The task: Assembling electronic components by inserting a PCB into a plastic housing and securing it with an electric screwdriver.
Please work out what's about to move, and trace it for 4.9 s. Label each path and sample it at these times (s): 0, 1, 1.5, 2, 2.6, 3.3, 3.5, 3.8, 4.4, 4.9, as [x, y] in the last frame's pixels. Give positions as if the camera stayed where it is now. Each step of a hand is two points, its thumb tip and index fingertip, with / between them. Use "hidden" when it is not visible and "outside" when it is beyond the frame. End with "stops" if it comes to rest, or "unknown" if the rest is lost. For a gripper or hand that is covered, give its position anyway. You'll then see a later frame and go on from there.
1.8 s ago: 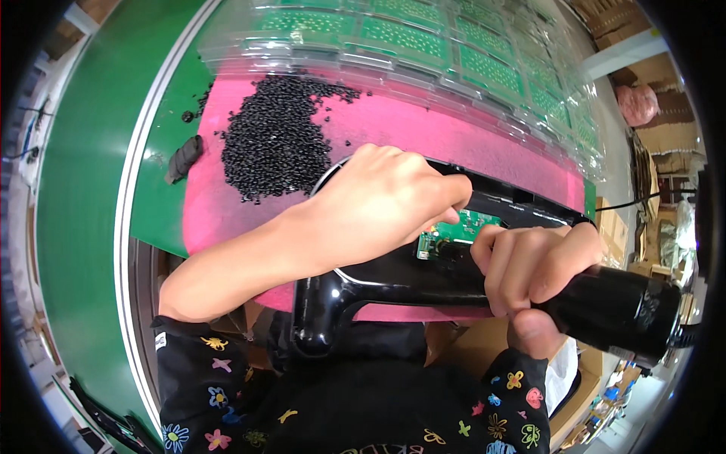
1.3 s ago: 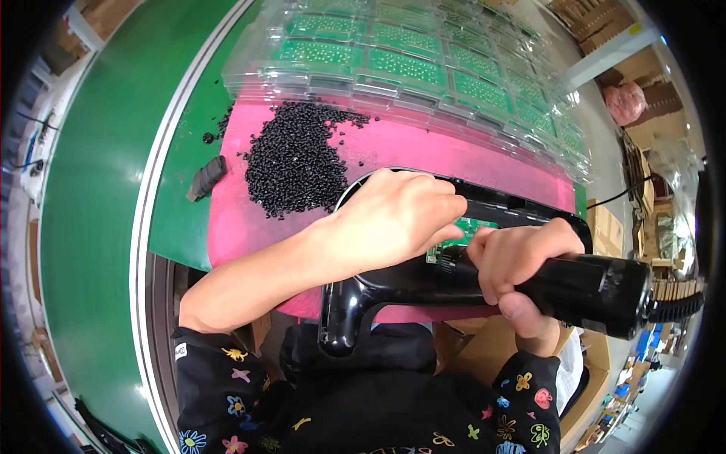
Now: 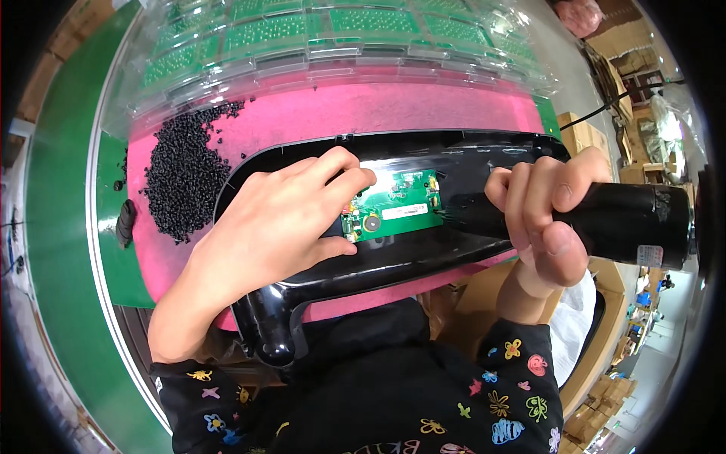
black electric screwdriver: [567, 216] [548, 152] [530, 99] stops
black plastic housing with circuit board: [391, 227] [388, 221] [445, 202] hidden hidden [43, 334] stops
black plastic housing: hidden hidden hidden [570, 312] [557, 305] [596, 219] [490, 241] [437, 224] [425, 209] [425, 209]
left hand: [337, 245]/[362, 182] [311, 163]/[309, 130] [281, 176]/[281, 160] [23, 278]/[25, 253] [23, 254]/[23, 240] [173, 124]/[189, 70] [397, 183]/[414, 110] [340, 168]/[360, 128] [351, 157]/[359, 79] [341, 144]/[344, 87]
right hand: [544, 239]/[569, 187] [568, 121]/[547, 105] [631, 176]/[664, 160] [550, 271]/[560, 275] [553, 309]/[558, 309] [573, 290]/[581, 292] [484, 304]/[490, 295] [405, 78]/[422, 65] outside outside

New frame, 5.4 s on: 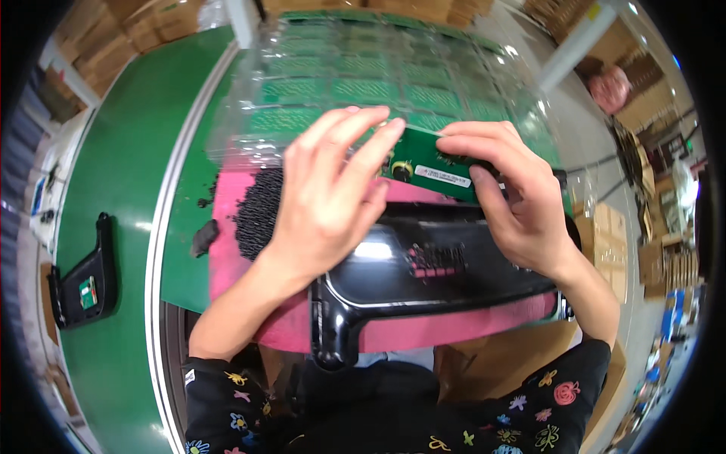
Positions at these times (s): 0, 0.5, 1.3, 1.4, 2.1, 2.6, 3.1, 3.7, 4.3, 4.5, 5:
black electric screwdriver: [529, 189] [529, 189] [529, 189] [529, 189] [529, 189] [529, 189] [529, 189] [508, 173] [486, 160] [475, 176] [490, 183]
green circuit board: [437, 165] [454, 265] [430, 257] [429, 254] [426, 251] [427, 255] [426, 255] [422, 250] stops
left hand: [370, 183]/[396, 123] [397, 279]/[424, 227] [386, 285]/[398, 234] [385, 284]/[396, 233] [385, 283]/[392, 228] [385, 285]/[394, 232] [388, 284]/[396, 230] [268, 192]/[269, 172] [330, 177]/[333, 164] [386, 225]/[394, 211] [390, 220]/[390, 210]
right hand: [480, 164]/[451, 140] [507, 251]/[506, 239] [463, 287]/[469, 241] [462, 281]/[469, 237] unknown

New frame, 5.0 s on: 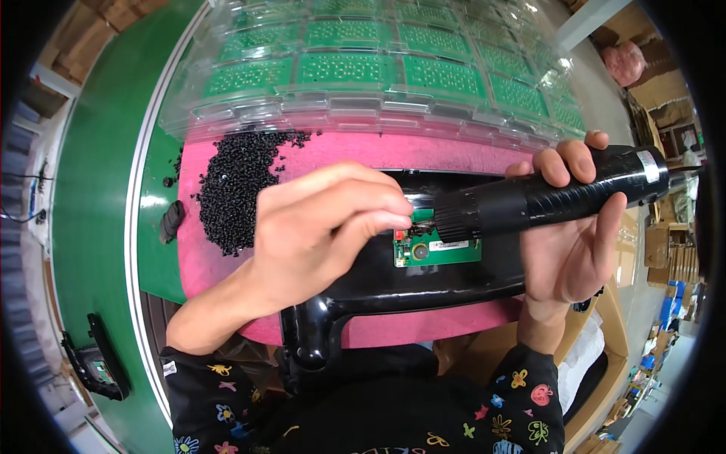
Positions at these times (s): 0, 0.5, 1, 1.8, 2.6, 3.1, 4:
black electric screwdriver: [550, 195] [553, 201] [546, 206] [589, 229] [579, 217] [553, 264] [548, 269]
small bunch of black screws: [417, 228] [416, 228] [406, 230] hidden hidden [419, 253] [424, 253]
left hand: [401, 220]/[401, 208] [401, 230]/[400, 209] [396, 243]/[405, 210] [401, 269]/[401, 249] [395, 265]/[388, 254] [410, 260]/[407, 245] [402, 262]/[398, 252]
right hand: [625, 202]/[596, 130] [632, 220]/[608, 140] [621, 229]/[593, 138] [655, 254]/[622, 182] [599, 239]/[561, 169] [631, 319]/[637, 243] [622, 334]/[634, 257]

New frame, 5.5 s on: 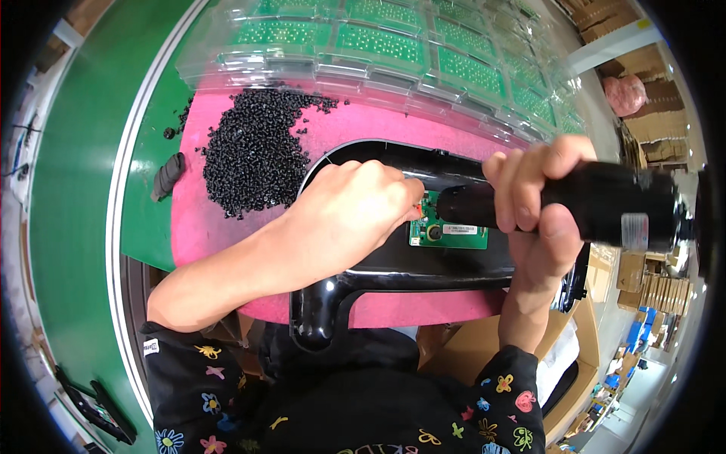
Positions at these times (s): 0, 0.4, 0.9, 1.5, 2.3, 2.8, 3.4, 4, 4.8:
black electric screwdriver: [561, 204] [567, 178] [565, 193] [566, 243] [567, 257] [569, 255] [555, 252] [547, 249] [564, 275]
left hand: [412, 211]/[403, 202] [409, 202]/[390, 197] [406, 209]/[393, 200] [422, 246]/[419, 225] [427, 260]/[419, 235] [422, 242]/[416, 223] [418, 206]/[406, 199] [423, 213]/[403, 203] [425, 260]/[429, 234]
right hand: [543, 214]/[553, 152] [490, 186]/[506, 106] [493, 174]/[540, 124] [635, 258]/[619, 219] [639, 283]/[626, 235] [617, 301]/[609, 231] [533, 264]/[551, 210] [525, 272]/[540, 200] [623, 343]/[631, 273]

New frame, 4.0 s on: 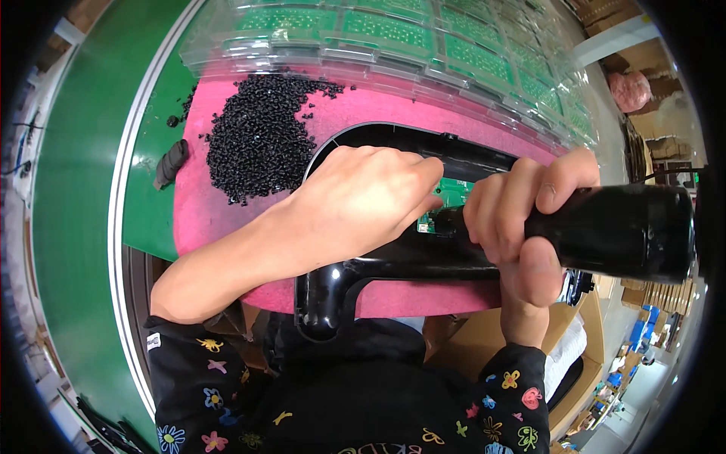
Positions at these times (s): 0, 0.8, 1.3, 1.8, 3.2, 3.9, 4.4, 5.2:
black electric screwdriver: [561, 229] [573, 265] [606, 246] [602, 243] [597, 240] stops
left hand: [430, 199]/[409, 188] [432, 247]/[436, 219] [409, 241]/[434, 205] stops
right hand: [541, 251]/[552, 181] [636, 331]/[642, 259] [659, 271]/[659, 209] [659, 262]/[656, 209] [658, 258]/[655, 210] [659, 262]/[657, 214] [657, 272]/[658, 220] [648, 278]/[654, 218]

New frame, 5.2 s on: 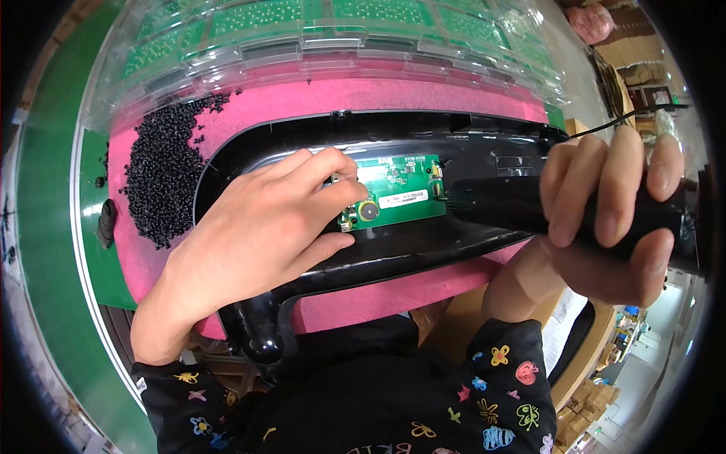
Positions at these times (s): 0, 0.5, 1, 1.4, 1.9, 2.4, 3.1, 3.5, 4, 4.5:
black electric screwdriver: [579, 211] [588, 201] [550, 80] [559, 97] [568, 118] stops
black plastic housing: [389, 201] [389, 201] [411, 229] [482, 211] [121, 314] [41, 326] [43, 345] stops
green circuit board: [392, 192] [392, 192] [393, 222] [388, 220] [102, 295] [43, 309] [44, 348] stops
black plastic housing: hidden hidden hidden hidden [550, 330] [565, 316] [603, 270] [469, 308] [441, 269] [432, 261]
left hand: [337, 242]/[358, 198] [323, 186]/[346, 132] [310, 183]/[290, 170] [210, 214]/[230, 164] [31, 277]/[31, 260] [42, 258]/[35, 247] [519, 173]/[499, 89] [371, 184]/[353, 157] [365, 196]/[358, 173] [342, 138]/[340, 51]
right hand: [661, 274]/[665, 176] [650, 255]/[646, 156] [590, 67]/[586, 56] unknown

